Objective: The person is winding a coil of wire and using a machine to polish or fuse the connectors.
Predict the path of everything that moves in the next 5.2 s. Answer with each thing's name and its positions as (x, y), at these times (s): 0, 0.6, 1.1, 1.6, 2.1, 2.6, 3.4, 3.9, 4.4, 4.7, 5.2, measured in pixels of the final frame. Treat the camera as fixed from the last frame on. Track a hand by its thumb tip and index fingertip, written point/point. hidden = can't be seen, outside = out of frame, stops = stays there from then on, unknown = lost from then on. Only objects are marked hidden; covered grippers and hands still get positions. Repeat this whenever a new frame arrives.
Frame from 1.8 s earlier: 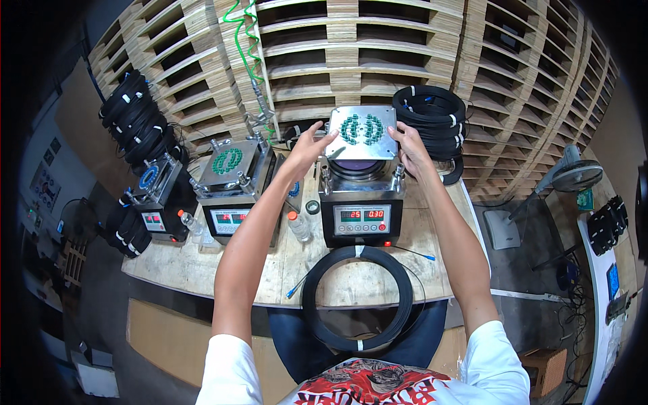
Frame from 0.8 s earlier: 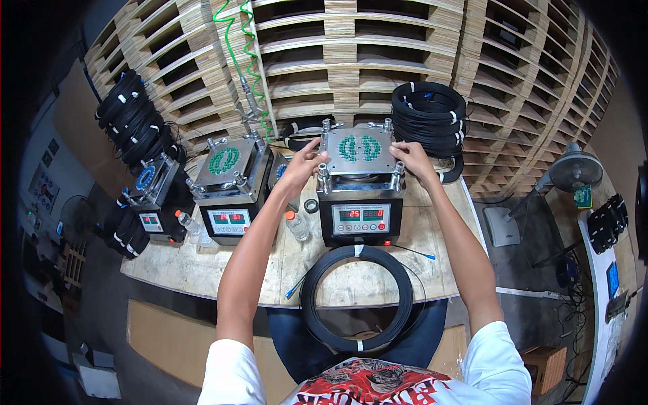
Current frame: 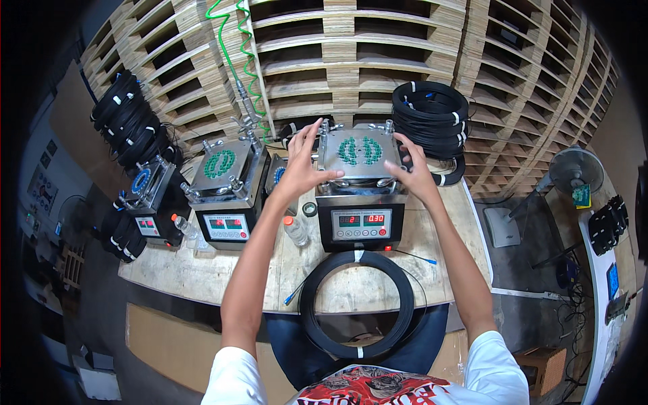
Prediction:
black cable coil with white tape and blue connectors: (357, 304) (357, 304) (357, 304) (358, 303) (357, 303) (358, 304) (215, 293) (190, 212) (198, 198) (195, 194) (173, 200)
left hand: (343, 170)/(318, 119) (345, 129)/(338, 124) (304, 199)/(307, 194) (308, 268)/(310, 265) (297, 272)/(302, 269) (327, 282)/(310, 265) (201, 234)/(191, 227) (179, 175)/(179, 179) (189, 184)/(191, 186) (186, 175)/(189, 175) (176, 165)/(185, 162)
right hand: (390, 164)/(399, 133) (379, 131)/(380, 127) (419, 195)/(414, 191) (404, 252)/(405, 246) (407, 257)/(403, 251) (391, 275)/(403, 265) (268, 211)/(292, 202) (240, 152)/(259, 155) (247, 167)/(266, 167) (257, 166)/(271, 163) (269, 140)/(272, 137)

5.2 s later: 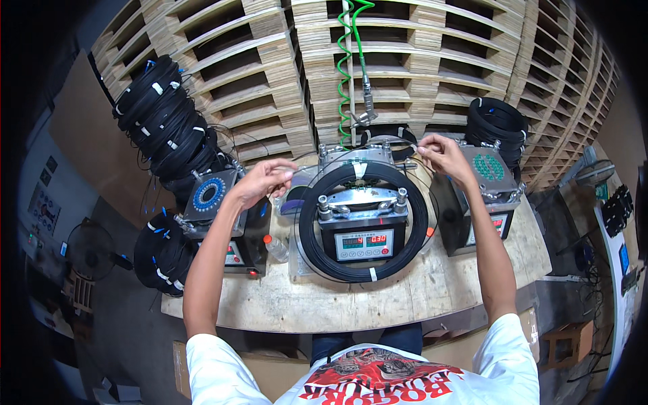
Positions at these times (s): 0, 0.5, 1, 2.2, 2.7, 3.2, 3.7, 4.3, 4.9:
left hand: (293, 174)/(299, 171) (317, 146)/(316, 142) (307, 127)/(301, 133) (343, 157)/(352, 153) (342, 159)/(350, 152) (340, 165)/(343, 157) (341, 154)/(344, 149) (345, 159)/(348, 158) (350, 162)/(354, 159)
right hand: (417, 152)/(416, 149) (395, 139)/(388, 137) (381, 139)/(388, 145) (364, 157)/(371, 159) (363, 159)/(370, 157) (363, 164)/(366, 157) (365, 166)/(368, 161) stops

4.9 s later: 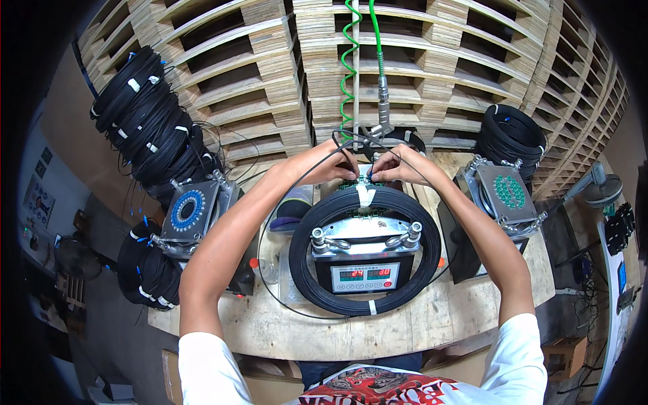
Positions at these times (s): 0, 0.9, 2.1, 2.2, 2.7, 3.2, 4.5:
left hand: (353, 179)/(358, 174) (353, 176)/(352, 170) (355, 177)/(344, 170) (354, 178)/(343, 171) (357, 184)/(353, 168) (347, 190)/(358, 164) (342, 189)/(358, 163)
right hand: (375, 179)/(373, 174) (375, 180)/(373, 175) (375, 180)/(371, 175) (375, 181)/(371, 176) (379, 174)/(374, 171) (367, 159)/(381, 154) (398, 150)/(389, 147)

